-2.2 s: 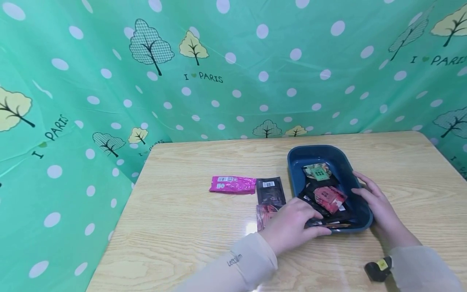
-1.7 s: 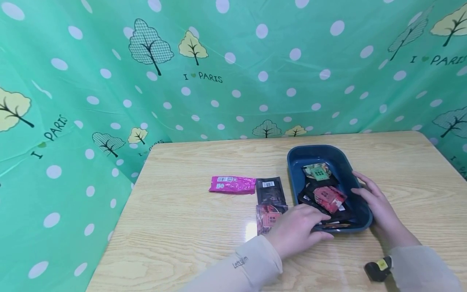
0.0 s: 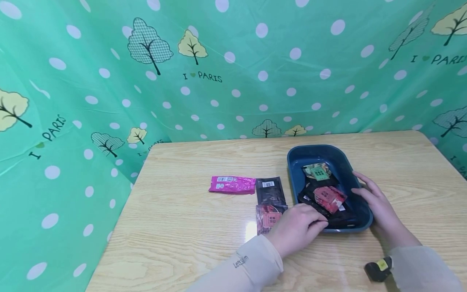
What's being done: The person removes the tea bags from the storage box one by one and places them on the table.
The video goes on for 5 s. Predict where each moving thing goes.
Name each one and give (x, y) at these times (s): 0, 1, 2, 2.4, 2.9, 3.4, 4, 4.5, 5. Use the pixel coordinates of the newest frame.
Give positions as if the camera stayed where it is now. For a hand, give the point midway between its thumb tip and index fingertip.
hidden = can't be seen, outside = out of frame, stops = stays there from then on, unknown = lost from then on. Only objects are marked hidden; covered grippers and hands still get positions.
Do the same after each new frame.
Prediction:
black tea sachet with barcode: (339, 222) (333, 210) (280, 211) (262, 208) (247, 205) (241, 205) stops
left hand: (327, 224) (311, 198) (264, 194) (247, 195) (232, 193) (227, 195) (225, 196) (227, 197) (228, 200)

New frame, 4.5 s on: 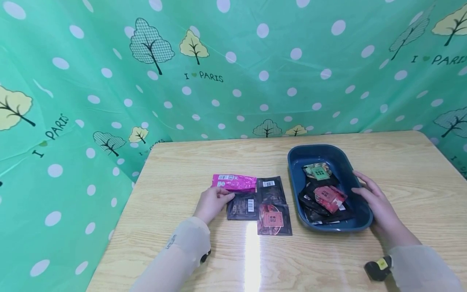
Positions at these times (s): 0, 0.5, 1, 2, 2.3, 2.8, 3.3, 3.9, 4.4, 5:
left hand: (228, 196) (229, 199) (228, 197) (257, 188) (265, 191) (281, 199) (299, 208) (314, 209) (323, 208) (329, 206)

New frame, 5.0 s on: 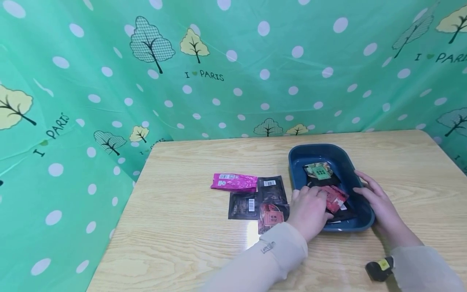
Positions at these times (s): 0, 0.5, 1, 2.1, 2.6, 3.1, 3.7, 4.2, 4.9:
red and black tea sachet: (335, 198) (335, 198) (336, 198) (337, 203) (337, 200) (340, 196) (333, 188) (322, 190) (295, 191)
left hand: (330, 206) (333, 204) (332, 205) (333, 213) (332, 209) (330, 197) (324, 186) (316, 179) (288, 178)

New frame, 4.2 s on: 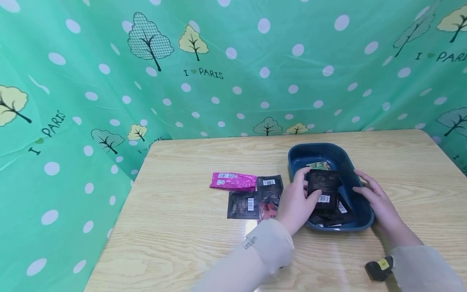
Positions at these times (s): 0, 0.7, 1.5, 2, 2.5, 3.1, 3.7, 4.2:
red and black tea sachet: (323, 190) (296, 190) (252, 192) (230, 198) (219, 201) (216, 205) stops
left hand: (316, 179) (288, 177) (242, 179) (218, 187) (208, 192) (206, 196) stops

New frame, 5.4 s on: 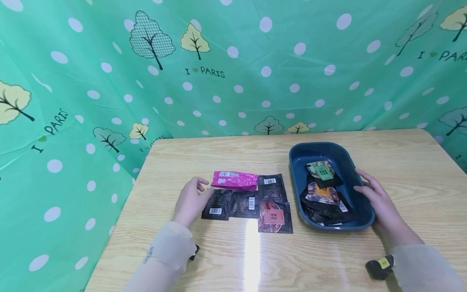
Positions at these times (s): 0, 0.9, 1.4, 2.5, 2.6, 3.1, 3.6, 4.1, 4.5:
left hand: (207, 187) (259, 181) (304, 187) (330, 210) (329, 211) (326, 214) (324, 214) (322, 211) (321, 210)

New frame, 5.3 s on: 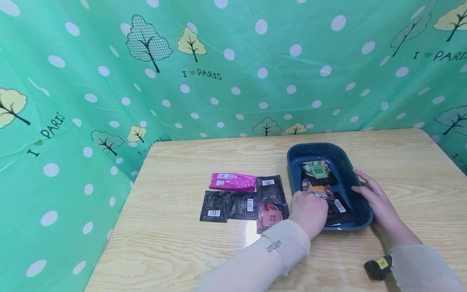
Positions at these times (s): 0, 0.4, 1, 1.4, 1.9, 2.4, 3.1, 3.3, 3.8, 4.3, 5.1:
tea sachet with beige label: hidden hidden hidden (322, 196) (317, 194) (311, 197) (297, 196) (288, 196) (270, 200) (258, 208) (260, 219)
left hand: (320, 213) (322, 212) (324, 203) (329, 207) (330, 202) (306, 185) (287, 181) (278, 181) (259, 186) (247, 195) (251, 206)

